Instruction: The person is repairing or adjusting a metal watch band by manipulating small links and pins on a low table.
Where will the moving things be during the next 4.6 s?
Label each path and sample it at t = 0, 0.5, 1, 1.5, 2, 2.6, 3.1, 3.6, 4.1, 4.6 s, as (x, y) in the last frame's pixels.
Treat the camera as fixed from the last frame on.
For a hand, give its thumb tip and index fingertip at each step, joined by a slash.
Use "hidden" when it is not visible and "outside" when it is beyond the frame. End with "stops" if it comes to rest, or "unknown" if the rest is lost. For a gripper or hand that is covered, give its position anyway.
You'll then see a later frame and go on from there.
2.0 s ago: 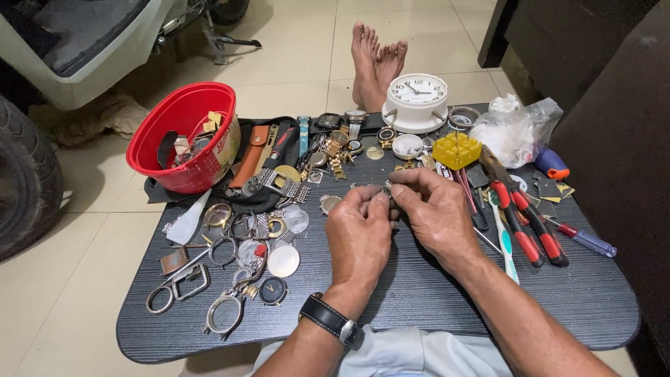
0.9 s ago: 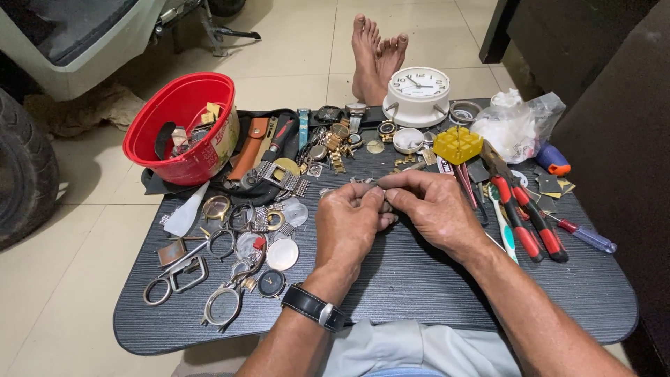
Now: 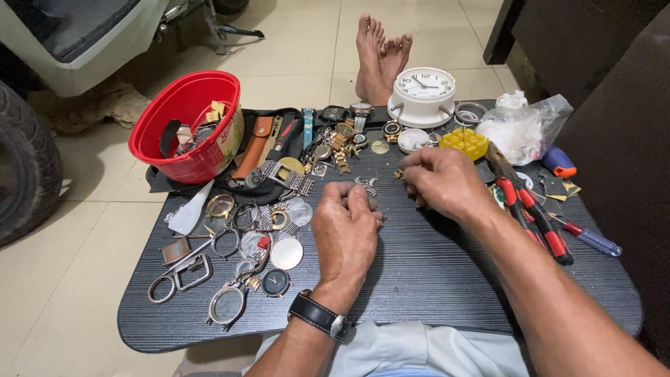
left hand: (356, 191)/(362, 192) (357, 191)/(363, 190) (356, 191)/(362, 191) (356, 192)/(363, 190) (376, 188)/(384, 191) (374, 187)/(383, 192) (376, 191)/(383, 191) (376, 189)/(382, 189) (387, 194)/(391, 193) (377, 185)/(386, 192)
right hand: (410, 174)/(402, 168) (403, 188)/(386, 175) (400, 196)/(391, 188) (391, 194)/(387, 188) (398, 185)/(400, 175) (392, 185)/(406, 170) (390, 195)/(390, 178) (398, 182)/(397, 169) (392, 181)/(396, 169) (388, 188)/(392, 179)

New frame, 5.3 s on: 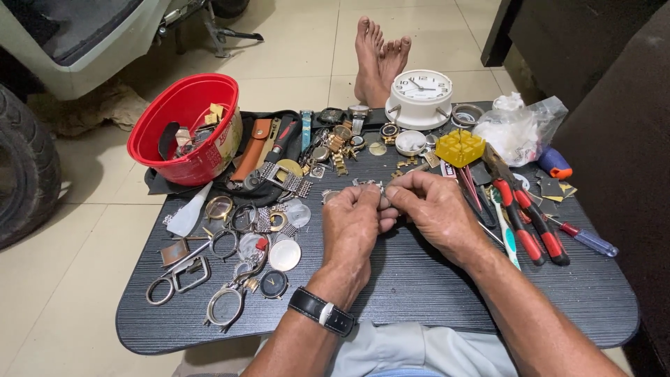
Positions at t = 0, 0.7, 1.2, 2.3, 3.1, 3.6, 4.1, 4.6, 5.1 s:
silver watch band link section: (382, 188) (383, 190) (380, 195) (379, 192) (379, 193) (384, 197) (390, 201) stops
small watchmaker's hammer: (488, 232) (488, 232) (488, 232) (488, 232) (488, 232) (425, 174) (422, 170) (411, 200) (417, 194)
left hand: (372, 188)/(382, 195) (373, 191)/(384, 196) (369, 195)/(378, 205) (368, 191)/(381, 201) (378, 199)/(390, 201) (379, 206)/(382, 201) (385, 209)/(385, 206) stops
right hand: (387, 187)/(386, 187) (387, 191)/(385, 190) (388, 200)/(386, 195) (389, 196)/(386, 192) (384, 195)/(383, 192) (436, 178)/(438, 178) (436, 178)/(443, 190) (420, 206)/(418, 209) (419, 208)/(418, 200)

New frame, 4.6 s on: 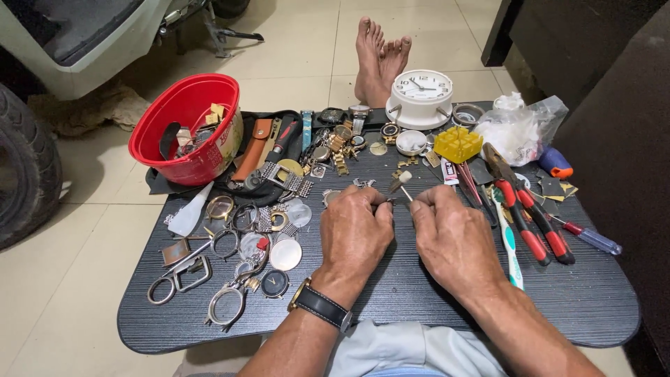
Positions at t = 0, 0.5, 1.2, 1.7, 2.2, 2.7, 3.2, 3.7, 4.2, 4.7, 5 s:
silver watch band link section: (389, 200) (391, 199) (391, 202) (383, 188) (384, 198) (366, 183) (363, 186) (360, 184) (381, 193) stops
small watchmaker's hammer: (410, 198) (416, 192) (411, 201) (413, 193) (481, 240) stops
left hand: (386, 210)/(384, 209) (386, 209)/(385, 209) (386, 212)/(386, 209) (376, 196)/(379, 193) (383, 204)/(387, 195) (360, 193)/(366, 188) (357, 194)/(364, 192) (358, 193)/(365, 191) (373, 199)/(377, 201) (376, 203)/(380, 204) (376, 203)/(380, 204)
right hand: (420, 205)/(418, 207) (418, 206)/(417, 199) (416, 212)/(412, 209) (421, 201)/(416, 196) (389, 190)/(388, 181) (389, 181)/(382, 175) (377, 187)/(374, 186) (387, 190)/(386, 190) (393, 194)/(382, 184) (392, 193)/(398, 166) (393, 191)/(398, 171)

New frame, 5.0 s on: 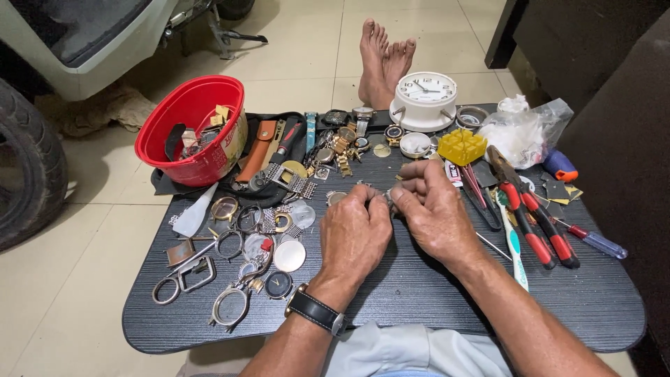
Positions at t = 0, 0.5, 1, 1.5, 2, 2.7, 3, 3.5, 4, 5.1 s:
left hand: (381, 204)/(384, 205) (381, 206)/(386, 211) (374, 196)/(384, 199) (378, 200)/(386, 204) (350, 190)/(361, 194) (341, 185)/(349, 188) stops
right hand: (398, 192)/(402, 172) (395, 198)/(407, 178) (392, 192)/(399, 179) (391, 201)/(392, 190) (395, 196)/(391, 193) (376, 192)/(366, 190) (376, 198)/(370, 192) (375, 199)/(374, 193) (379, 201)/(381, 204) (378, 196)/(376, 200)

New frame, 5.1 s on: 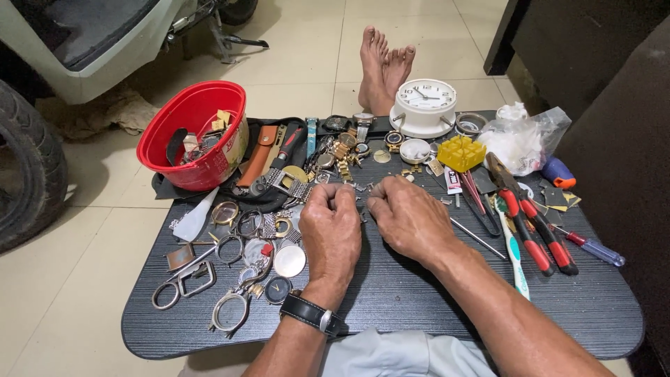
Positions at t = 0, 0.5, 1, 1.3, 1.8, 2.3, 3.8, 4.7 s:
left hand: (344, 192)/(353, 196) (345, 193)/(355, 196) (345, 193)/(355, 198) (345, 193)/(355, 198) (346, 193)/(355, 197) (346, 193)/(356, 197) (347, 194)/(356, 198) (375, 198)/(385, 202)
right hand: (378, 203)/(376, 207) (385, 206)/(380, 199) (382, 213)/(380, 213) (383, 208)/(383, 214) (393, 202)/(389, 200) (387, 212)/(382, 209) (386, 223)/(384, 219) (393, 203)/(394, 185)

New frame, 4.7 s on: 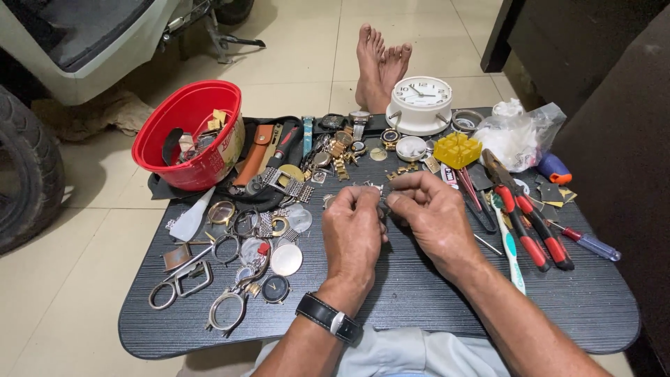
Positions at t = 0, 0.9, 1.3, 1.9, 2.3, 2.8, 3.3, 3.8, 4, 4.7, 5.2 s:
silver watch band link section: (382, 194) (387, 192) (386, 191) (386, 189) (387, 191) (381, 188) (382, 190) (380, 189) (379, 188) (364, 184) (359, 183)
left hand: (372, 196)/(382, 200) (378, 194)/(388, 199) (378, 194)/(388, 196) (380, 194)/(389, 196) (379, 196)/(388, 205) (374, 193)/(385, 197) (374, 196)/(387, 200) (376, 196)/(386, 196) (375, 196)/(386, 196) (360, 190)/(369, 192) (353, 189)/(362, 192)
right hand: (389, 201)/(390, 183) (390, 194)/(402, 182) (390, 193)/(400, 181) (392, 195)/(405, 180) (394, 204)/(406, 182) (392, 198)/(398, 181) (390, 197)/(405, 182) (395, 197)/(394, 182) (391, 195)/(399, 184) (404, 204)/(404, 192) (400, 232)/(401, 232)

